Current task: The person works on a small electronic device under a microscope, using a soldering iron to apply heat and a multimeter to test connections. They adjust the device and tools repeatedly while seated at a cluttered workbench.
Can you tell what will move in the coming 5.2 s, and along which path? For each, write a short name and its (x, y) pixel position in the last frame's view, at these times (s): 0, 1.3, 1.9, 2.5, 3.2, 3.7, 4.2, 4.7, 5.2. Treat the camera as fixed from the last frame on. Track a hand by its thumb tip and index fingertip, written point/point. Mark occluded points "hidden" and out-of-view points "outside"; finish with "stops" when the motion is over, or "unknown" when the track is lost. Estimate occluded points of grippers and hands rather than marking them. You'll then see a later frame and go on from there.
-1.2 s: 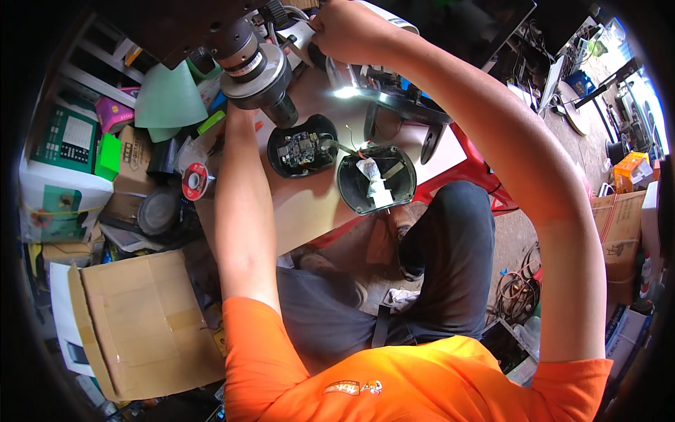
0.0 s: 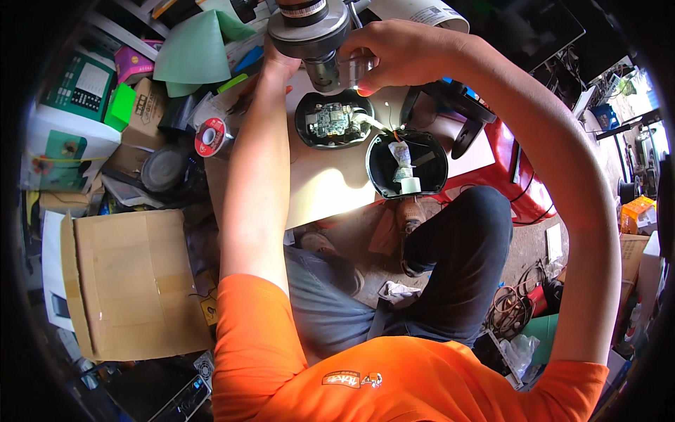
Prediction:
black housing half with white connector: (407, 165) (407, 165) (407, 165) (399, 169) (389, 164) (385, 162) stops
silver gooseneck lamp: (358, 72) (359, 58) stops
metal tweezers: hidden hidden (452, 182) (447, 192) (426, 206) (424, 212) (422, 217) (420, 222) (412, 220)
left hand: (289, 17)/(304, 8) (261, 35)/(267, 30) (338, 168)/(304, 97) (336, 148)/(305, 91) (337, 136)/(302, 89) (338, 133)/(299, 88) stops
right hand: (365, 88)/(350, 59) (411, 76)/(410, 65) (501, 126)/(449, 165) (491, 130)/(434, 161) (462, 146)/(415, 179) (462, 154)/(413, 183) (453, 156)/(419, 186) (458, 160)/(415, 187) (438, 162)/(404, 187)

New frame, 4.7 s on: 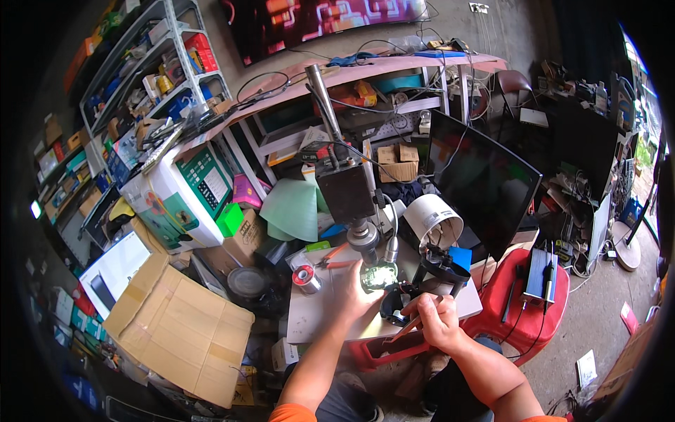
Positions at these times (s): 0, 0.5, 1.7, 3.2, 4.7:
metal tweezers: (404, 330) (402, 331) (404, 334) (439, 290) hidden
right hand: (422, 297)/(406, 315) (415, 300)/(402, 316) (416, 305)/(403, 321) (432, 244)/(424, 265) (389, 234)/(392, 246)

